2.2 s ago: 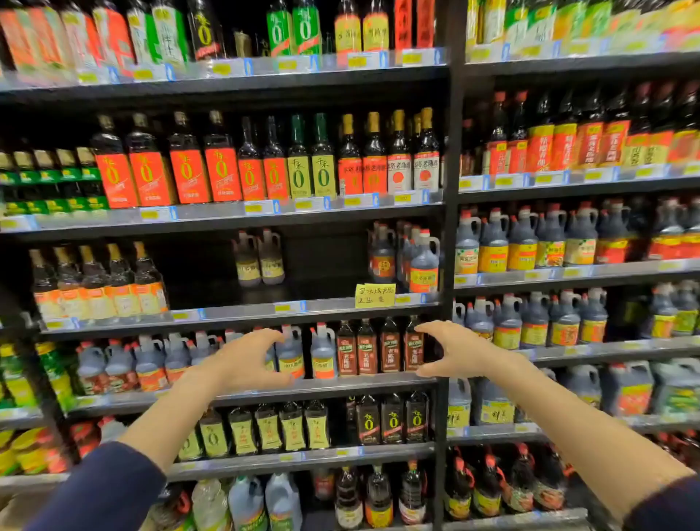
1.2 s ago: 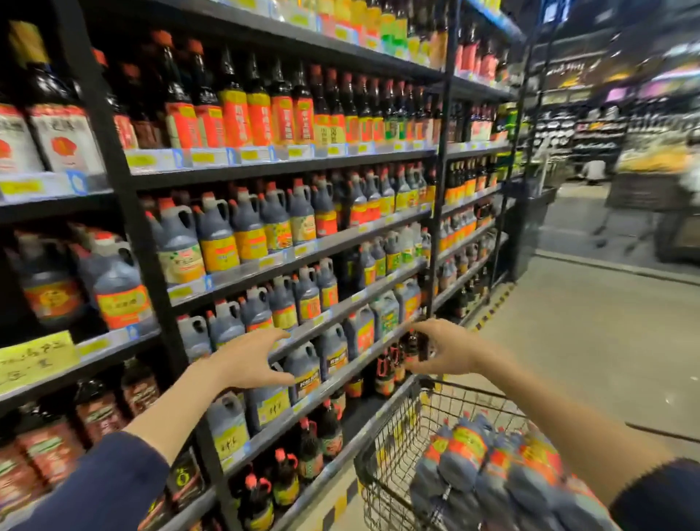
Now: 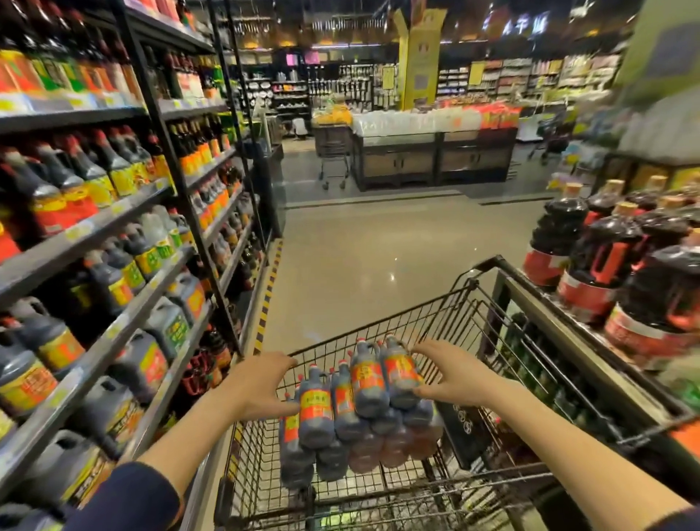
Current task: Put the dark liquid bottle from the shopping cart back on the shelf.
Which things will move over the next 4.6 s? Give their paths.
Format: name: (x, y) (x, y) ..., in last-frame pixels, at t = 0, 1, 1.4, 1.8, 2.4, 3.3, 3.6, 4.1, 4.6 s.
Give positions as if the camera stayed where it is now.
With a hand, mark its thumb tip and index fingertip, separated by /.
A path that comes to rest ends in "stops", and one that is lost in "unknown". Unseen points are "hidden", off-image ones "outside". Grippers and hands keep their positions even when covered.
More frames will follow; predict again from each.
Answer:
dark vinegar jug with red cap: (369, 381) (369, 381) (370, 379) (369, 380) (346, 374) (338, 369) (329, 373) (217, 413) hidden
dark vinegar jug with red cap: (400, 374) (400, 374) (400, 374) (400, 374) (402, 377) (402, 381) (385, 362) (297, 345) outside
left hand: (309, 405)/(300, 352) (383, 379)/(368, 373) (392, 372)/(352, 372) (389, 370)/(355, 381) (362, 369)/(346, 370) (358, 359)/(332, 365) (359, 372)/(325, 371) (263, 421)/(201, 419) unknown
right hand: (408, 388)/(404, 343) (429, 366)/(430, 341) (422, 364)/(424, 349) (410, 369)/(414, 352) (379, 376)/(414, 364) (385, 381)/(409, 376) (382, 374)/(393, 360) (318, 386)/(323, 351) outside

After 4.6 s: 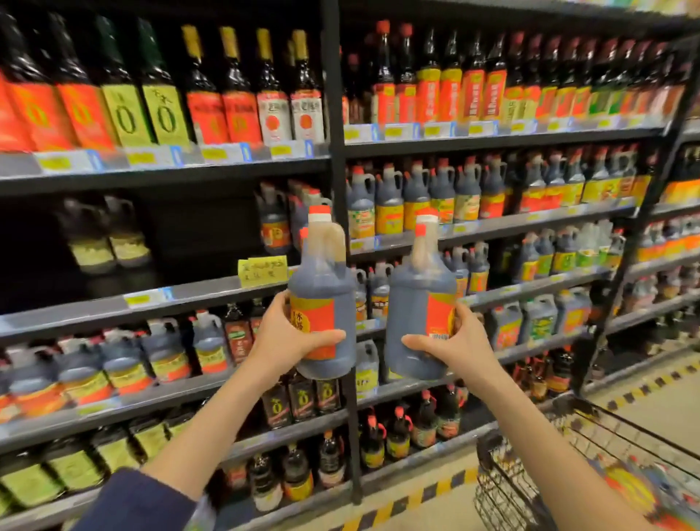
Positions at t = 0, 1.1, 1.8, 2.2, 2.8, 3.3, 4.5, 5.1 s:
dark vinegar jug with red cap: (322, 301) (203, 226) (270, 220) (275, 225) (276, 234) (276, 234) (279, 228) (278, 228)
dark vinegar jug with red cap: (421, 304) (285, 233) (312, 229) (310, 234) (312, 233) (311, 232) (313, 235) (310, 230)
left hand: (345, 334)/(305, 293) (215, 257)/(187, 218) (270, 246)/(260, 208) (274, 252)/(266, 217) (283, 251)/(272, 233) (266, 237)/(269, 222) (291, 224)/(267, 217) (288, 221)/(265, 214)
right hand: (399, 337)/(429, 303) (263, 258)/(293, 233) (291, 249)/(317, 229) (288, 250)/(315, 233) (289, 250)/(316, 231) (289, 250)/(315, 231) (292, 255)/(319, 233) (288, 250)/(315, 230)

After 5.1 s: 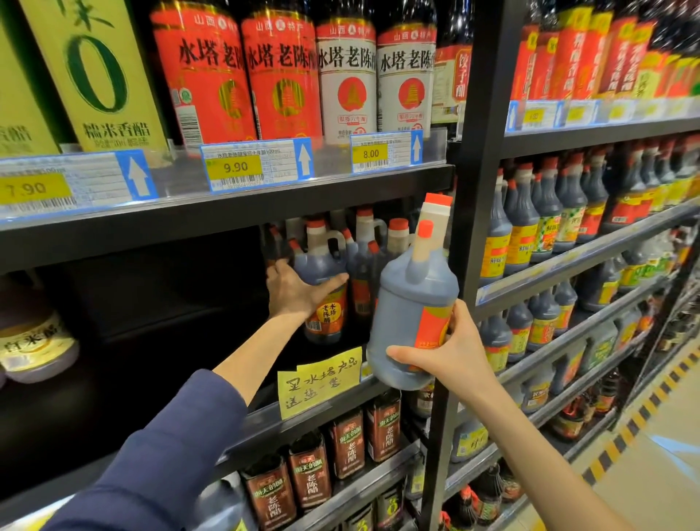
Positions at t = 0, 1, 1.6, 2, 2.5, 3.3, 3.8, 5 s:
dark vinegar jug with red cap: (323, 287) (313, 267) stops
dark vinegar jug with red cap: (413, 301) (372, 263) (347, 297) (346, 299) (347, 301) (349, 308) (349, 306) (353, 312)
left hand: (347, 277)/(295, 264) (373, 307)/(352, 243) (350, 333)/(334, 284) (344, 338)/(326, 291) (347, 337)/(326, 290) (337, 301)/(335, 291) (350, 316)/(329, 277) (364, 390)/(345, 346)
right hand: (387, 350)/(424, 300) (357, 316)/(380, 255) (333, 346)/(366, 297) (328, 349)/(359, 300) (342, 343)/(357, 329) (344, 354)/(373, 340) (348, 343)/(367, 300) (422, 395)/(427, 339)

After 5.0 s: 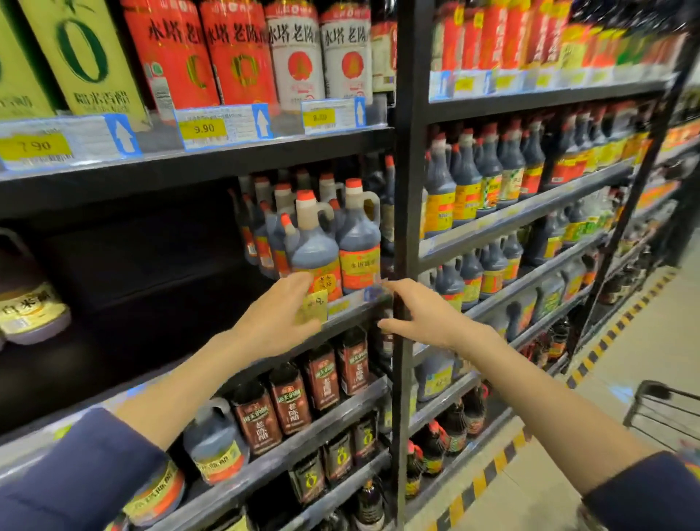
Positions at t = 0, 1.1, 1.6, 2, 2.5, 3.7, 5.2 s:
dark vinegar jug with red cap: hidden outside outside outside outside outside (693, 383)
left hand: (325, 314)/(310, 284) outside/(680, 378) outside outside outside outside outside/(694, 377)
right hand: (373, 316)/(377, 275) outside outside outside outside outside outside

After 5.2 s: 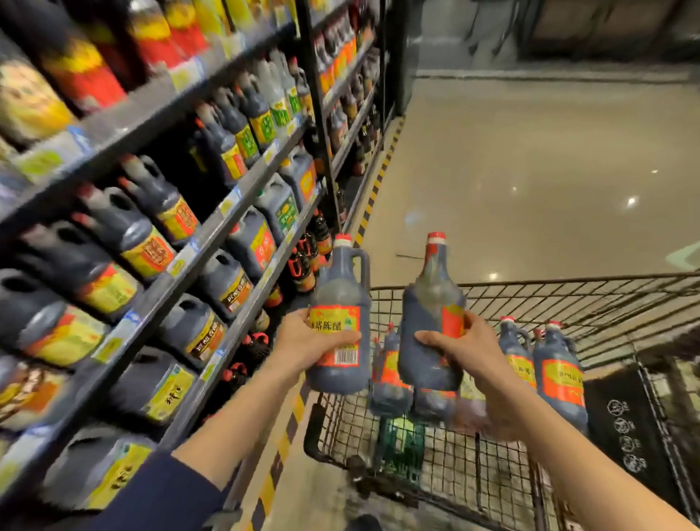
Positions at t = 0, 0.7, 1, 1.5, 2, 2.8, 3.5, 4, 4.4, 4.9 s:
dark vinegar jug with red cap: (339, 322) outside hidden hidden hidden hidden hidden hidden hidden hidden
dark vinegar jug with red cap: (432, 322) (128, 444) hidden hidden hidden hidden hidden hidden hidden hidden
left hand: (356, 342)/(333, 322) outside unknown
right hand: (408, 332)/(434, 319) outside/(139, 406) unknown

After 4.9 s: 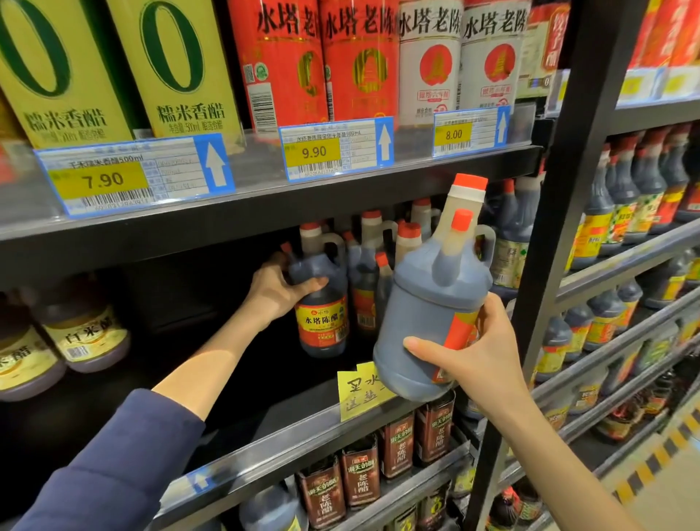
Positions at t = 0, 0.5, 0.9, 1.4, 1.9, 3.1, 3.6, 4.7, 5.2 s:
dark vinegar jug with red cap: (320, 296) (322, 292) (309, 265) stops
dark vinegar jug with red cap: (434, 298) (439, 298) (422, 308) (372, 321) (342, 303) (341, 329) (344, 326) (345, 321) (339, 323)
left hand: (323, 278)/(297, 260) (331, 273)/(305, 268) (359, 305)/(340, 271) (353, 361)/(365, 300) (333, 356)/(322, 272) (354, 320)/(315, 296) (340, 321)/(333, 308) (345, 342)/(321, 291) (345, 355)/(320, 293)
right hand: (408, 348)/(446, 287) (415, 351)/(446, 288) (397, 362)/(435, 297) (343, 383)/(379, 310) (318, 361)/(351, 288) (343, 364)/(364, 325) (338, 366)/(378, 360) (333, 354)/(374, 339) (339, 347)/(379, 354)

